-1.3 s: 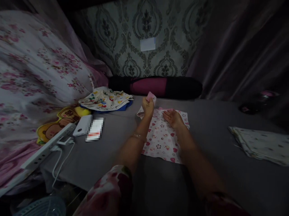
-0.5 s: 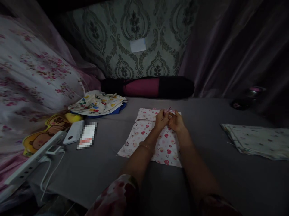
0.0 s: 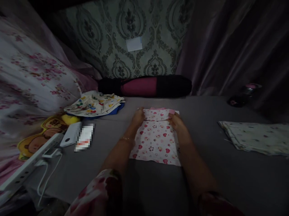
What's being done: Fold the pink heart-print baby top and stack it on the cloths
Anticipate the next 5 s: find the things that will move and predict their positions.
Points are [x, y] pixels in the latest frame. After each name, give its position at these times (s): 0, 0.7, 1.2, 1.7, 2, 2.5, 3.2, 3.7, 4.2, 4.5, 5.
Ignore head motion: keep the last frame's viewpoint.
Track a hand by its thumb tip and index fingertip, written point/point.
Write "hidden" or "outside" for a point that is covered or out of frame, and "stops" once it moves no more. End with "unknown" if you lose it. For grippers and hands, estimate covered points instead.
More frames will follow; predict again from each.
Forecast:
left hand: [142, 114]/[144, 109] [144, 115]/[143, 111] [156, 119]/[156, 114] [150, 116]/[150, 111] [147, 116]/[146, 111] [146, 116]/[146, 111] [154, 117]/[154, 112] [154, 116]/[151, 111] [149, 113]/[145, 109] [150, 114]/[145, 110] [156, 129]/[155, 121]
right hand: [167, 114]/[170, 112] [173, 115]/[174, 109] [157, 119]/[156, 113] [160, 118]/[160, 113] [164, 117]/[165, 112] [167, 117]/[170, 111] [156, 117]/[155, 112] [160, 116]/[160, 111] [165, 113]/[167, 109] [168, 114]/[169, 110] [158, 132]/[160, 125]

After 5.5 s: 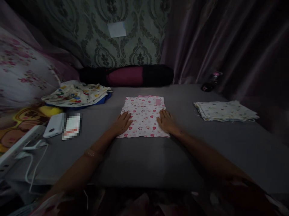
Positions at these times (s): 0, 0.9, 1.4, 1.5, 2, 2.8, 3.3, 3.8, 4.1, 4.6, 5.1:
pink heart-print baby top: [144, 116] [142, 116] [143, 110] [142, 110] [143, 106] [143, 103] stops
left hand: [131, 121]/[131, 114] [127, 136]/[132, 135] [118, 121]/[119, 122] [119, 115]/[119, 117] [122, 102]/[124, 104] [125, 96]/[125, 98] [124, 100]/[123, 99] [140, 101]/[140, 98] [140, 103]/[140, 99] [140, 103]/[137, 98] [138, 102]/[131, 98]
right hand: [158, 118]/[160, 112] [167, 136]/[160, 133] [167, 123]/[164, 123] [167, 117]/[165, 118] [163, 103]/[163, 102] [161, 96]/[162, 97] [162, 98]/[163, 99] [146, 99]/[146, 95] [142, 103]/[141, 98] [143, 102]/[144, 98] [147, 102]/[151, 97]

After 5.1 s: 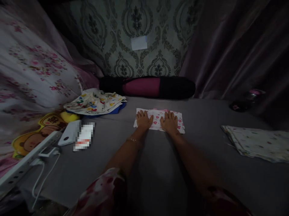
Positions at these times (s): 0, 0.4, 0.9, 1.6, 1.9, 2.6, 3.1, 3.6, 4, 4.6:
left hand: [152, 116]/[145, 111] [149, 119]/[145, 112] [148, 116]/[143, 112] [147, 116]/[143, 111] [146, 116]/[143, 111] [152, 118]/[150, 113] [157, 120]/[156, 115] [157, 120]/[156, 115] [146, 116]/[144, 113] [141, 114]/[142, 110]
right hand: [162, 117]/[166, 112] [167, 118]/[169, 114] [169, 118]/[175, 113] stops

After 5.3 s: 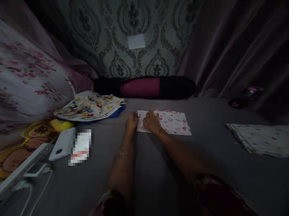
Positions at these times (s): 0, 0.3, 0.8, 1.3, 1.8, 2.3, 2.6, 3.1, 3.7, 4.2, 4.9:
left hand: [135, 118]/[136, 112] [135, 118]/[135, 112] [137, 116]/[138, 111] [156, 122]/[155, 116] [156, 122]/[155, 116] [155, 122]/[153, 116] [155, 122]/[153, 116] [150, 118]/[147, 113] [151, 119]/[149, 114] [148, 115]/[148, 114] [146, 112]/[147, 110]
right hand: [144, 118]/[147, 112] [138, 119]/[138, 113] [141, 118]/[141, 112] [159, 121]/[159, 115] [160, 121]/[159, 115] [169, 119]/[170, 114] [169, 119]/[170, 114] [178, 117]/[180, 112] [178, 117]/[180, 113] [179, 114]/[178, 114] [182, 114]/[181, 112]

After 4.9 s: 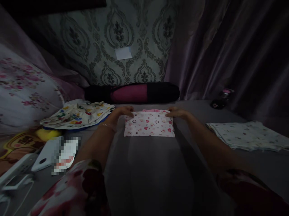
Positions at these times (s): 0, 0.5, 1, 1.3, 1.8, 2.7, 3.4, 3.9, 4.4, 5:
pink heart-print baby top: [149, 123] [150, 111] [154, 128] [153, 137] stops
left hand: [133, 117]/[134, 115] [130, 106]/[132, 104] [127, 128]/[134, 125] [126, 140]/[134, 138] [137, 136]/[139, 133] [149, 130]/[147, 125] [138, 128]/[134, 125] [140, 128]/[136, 123] [140, 129]/[136, 125] [145, 128]/[140, 124]
right hand: [166, 116]/[166, 115] [172, 106]/[170, 104] [178, 129]/[173, 126] [180, 143]/[172, 141] [171, 139]/[164, 136] [156, 131]/[156, 125] [166, 128]/[170, 124] [164, 128]/[166, 122] [163, 129]/[166, 124] [161, 129]/[163, 124]

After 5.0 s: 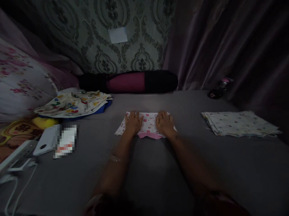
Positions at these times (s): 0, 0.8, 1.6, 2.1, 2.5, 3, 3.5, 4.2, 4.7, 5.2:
left hand: [141, 117]/[137, 113] [148, 120]/[144, 115] [135, 117]/[136, 113] unknown
right hand: [158, 118]/[160, 113] [153, 120]/[155, 115] [143, 126]/[145, 119] [141, 121]/[143, 115] [137, 122]/[141, 115] [129, 120]/[133, 114] [129, 121]/[132, 115] [122, 121]/[124, 115] [132, 119]/[133, 113] [135, 121]/[137, 115]

